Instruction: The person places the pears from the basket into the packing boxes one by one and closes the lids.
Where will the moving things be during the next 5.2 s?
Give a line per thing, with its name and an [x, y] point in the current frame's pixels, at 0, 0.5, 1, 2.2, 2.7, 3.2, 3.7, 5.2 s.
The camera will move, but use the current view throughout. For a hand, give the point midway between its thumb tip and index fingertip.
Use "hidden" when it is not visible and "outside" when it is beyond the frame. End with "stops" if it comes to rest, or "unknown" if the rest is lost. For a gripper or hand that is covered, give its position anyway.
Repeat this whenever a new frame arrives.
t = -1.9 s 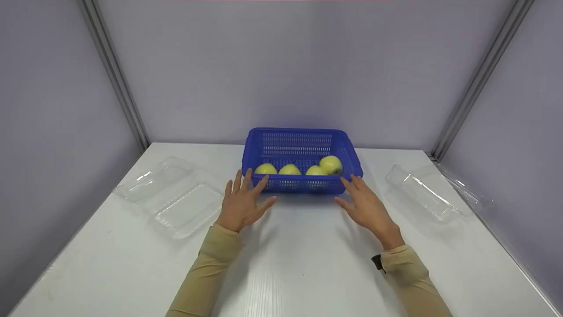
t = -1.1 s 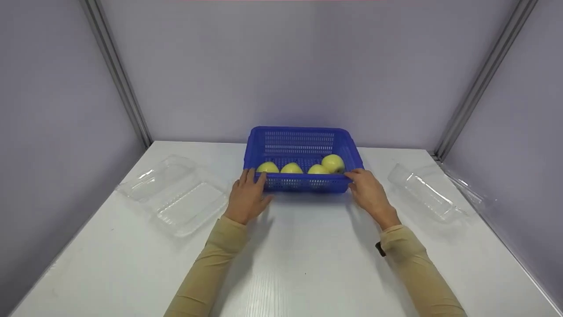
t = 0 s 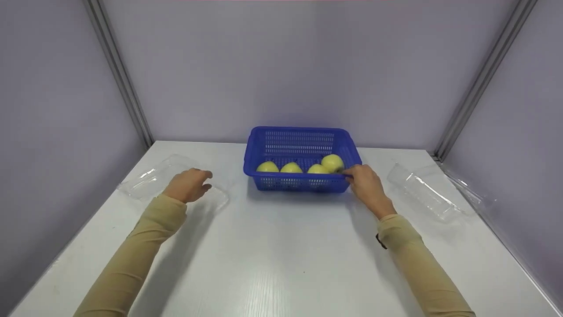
clear plastic clamshell box: [175, 194] [176, 193] [179, 194] [219, 214] [239, 219] [256, 221] [273, 222] hidden
left hand: [209, 182] [176, 186] [170, 187] [208, 208] [229, 211] [249, 216] [264, 210] unknown

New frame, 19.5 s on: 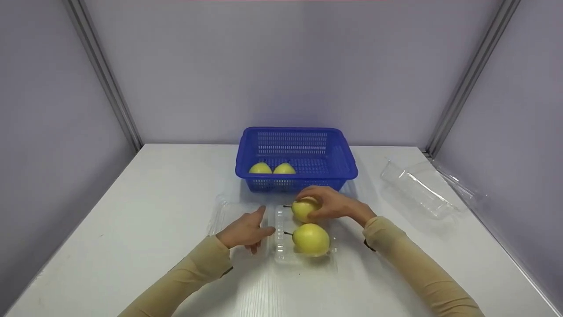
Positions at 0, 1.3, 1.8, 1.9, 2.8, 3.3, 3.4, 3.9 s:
left hand: [266, 217] [228, 209] [221, 210] [219, 211] [212, 196] [231, 186] [238, 189] unknown
right hand: [301, 210] [322, 214] stops

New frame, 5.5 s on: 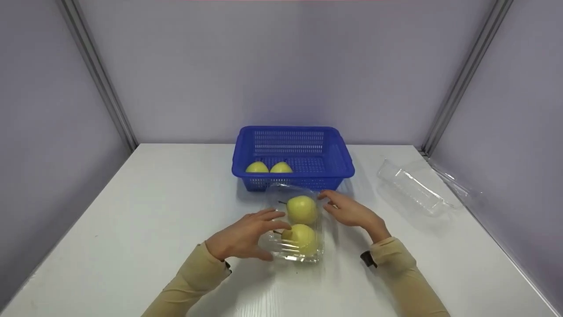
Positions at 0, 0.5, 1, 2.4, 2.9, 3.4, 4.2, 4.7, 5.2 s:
clear plastic clamshell box: [296, 225] [295, 223] [291, 223] [291, 213] [272, 217] [241, 215] [205, 205] [191, 199] [191, 190]
clear plastic clamshell box: [427, 188] [427, 188] [427, 188] [427, 188] [427, 188] [427, 188] [427, 188] [426, 188] [413, 195]
yellow pear: [300, 240] [296, 240] [280, 241] [271, 221] [250, 219] [220, 215] [187, 206] [173, 202] [172, 195]
yellow pear: [303, 210] [303, 211] [307, 222] [307, 222] [285, 229] [252, 228] [218, 214] [205, 208] [206, 197]
left hand: [280, 244] [274, 237] [252, 215] [251, 218] [228, 212] [197, 208] [161, 201] [146, 203] [147, 197]
right hand: [320, 201] [321, 194] [327, 208] [326, 214] [323, 211] [342, 193] [428, 167] [438, 187] [428, 193]

